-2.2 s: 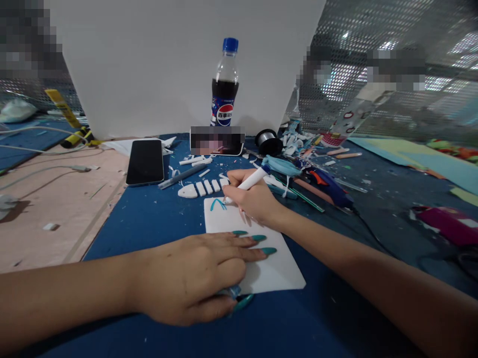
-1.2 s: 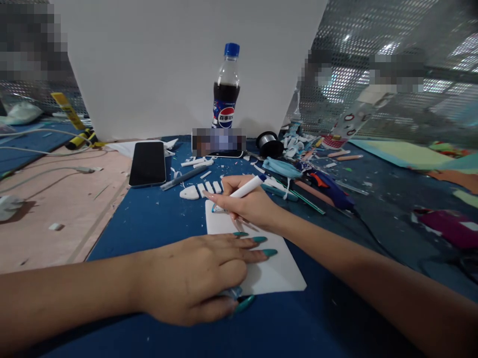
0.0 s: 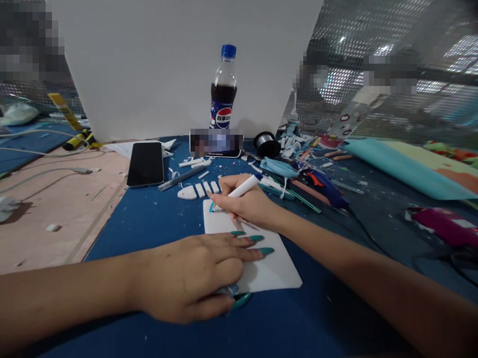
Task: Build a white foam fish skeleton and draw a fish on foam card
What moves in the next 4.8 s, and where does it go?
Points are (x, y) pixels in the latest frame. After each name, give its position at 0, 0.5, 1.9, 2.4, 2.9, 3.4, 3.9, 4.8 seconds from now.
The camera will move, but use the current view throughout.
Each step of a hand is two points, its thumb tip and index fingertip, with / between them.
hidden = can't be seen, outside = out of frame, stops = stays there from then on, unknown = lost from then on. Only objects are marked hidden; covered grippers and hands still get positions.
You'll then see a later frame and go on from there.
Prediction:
white marker pen with blue clip: (239, 192) (240, 192) (250, 182) (243, 187) (242, 189) (242, 189) (240, 192) (244, 187)
right hand: (209, 198)/(235, 200) (213, 198)/(237, 200) (221, 188)/(244, 192) (211, 192)/(236, 198) (210, 195)/(234, 199) (210, 197)/(235, 200) (208, 199)/(233, 201) (213, 191)/(236, 196)

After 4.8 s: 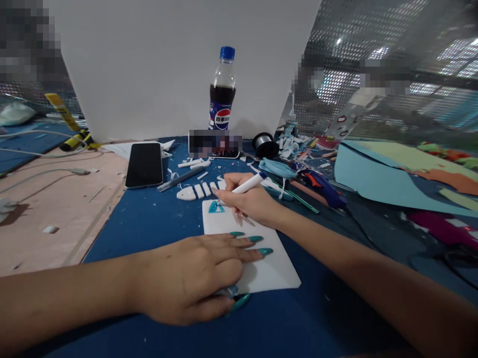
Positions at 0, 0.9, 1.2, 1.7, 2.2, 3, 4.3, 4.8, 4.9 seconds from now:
right hand: (213, 192)/(235, 196) (213, 195)/(236, 198) (214, 193)/(237, 197) (217, 193)/(241, 195) (220, 191)/(243, 193) (217, 198)/(238, 198) (217, 197)/(240, 198) (223, 196)/(243, 196) (223, 196)/(243, 197)

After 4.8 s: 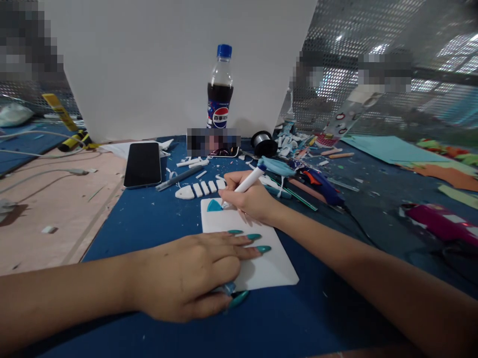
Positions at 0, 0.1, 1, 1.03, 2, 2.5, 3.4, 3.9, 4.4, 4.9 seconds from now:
white marker pen with blue clip: (245, 184) (244, 185) (237, 193) stops
right hand: (221, 194)/(241, 194) (222, 195)/(241, 195) (203, 200)/(227, 203) (203, 200)/(227, 203) (204, 199)/(230, 203) (205, 199)/(230, 203) (204, 202)/(230, 203) (205, 201)/(230, 202) (207, 202)/(232, 203) (213, 200)/(236, 201)

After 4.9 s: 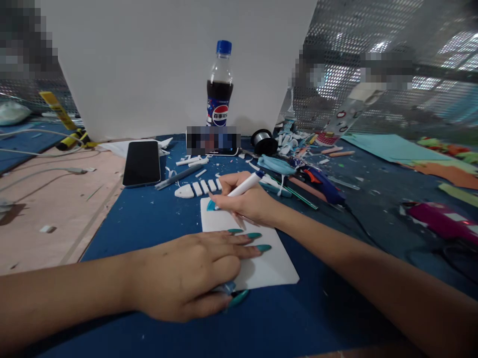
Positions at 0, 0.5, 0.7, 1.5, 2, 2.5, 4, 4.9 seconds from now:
right hand: (212, 199)/(236, 200) (217, 197)/(239, 196) (219, 196)/(242, 194) (209, 186)/(232, 194) (208, 186)/(233, 195) (207, 190)/(232, 197) (212, 181)/(235, 191) (210, 184)/(233, 192)

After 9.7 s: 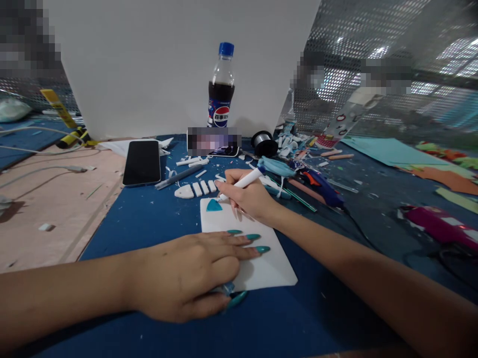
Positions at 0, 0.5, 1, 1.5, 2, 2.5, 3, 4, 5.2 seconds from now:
white marker pen with blue clip: (242, 183) (243, 183) (242, 183) (243, 182) (243, 183) (242, 184) (243, 183) (245, 181) (256, 168)
small translucent blue marker cap: (227, 288) (227, 289) (227, 288) (227, 288) (227, 288) (227, 288) (227, 288) (227, 289) (210, 258)
left hand: (229, 302)/(239, 289) (229, 301)/(237, 289) (230, 301)/(237, 287) (231, 301)/(236, 287) (229, 300)/(237, 291) (229, 301)/(234, 290) (228, 300)/(237, 293) (229, 302)/(236, 292) (217, 280)/(219, 259)
right hand: (217, 184)/(238, 191) (221, 189)/(243, 192) (217, 185)/(238, 192) (218, 185)/(240, 192) (220, 189)/(241, 192) (221, 189)/(243, 192) (221, 188)/(242, 192) (216, 185)/(239, 190) (236, 157)/(247, 177)

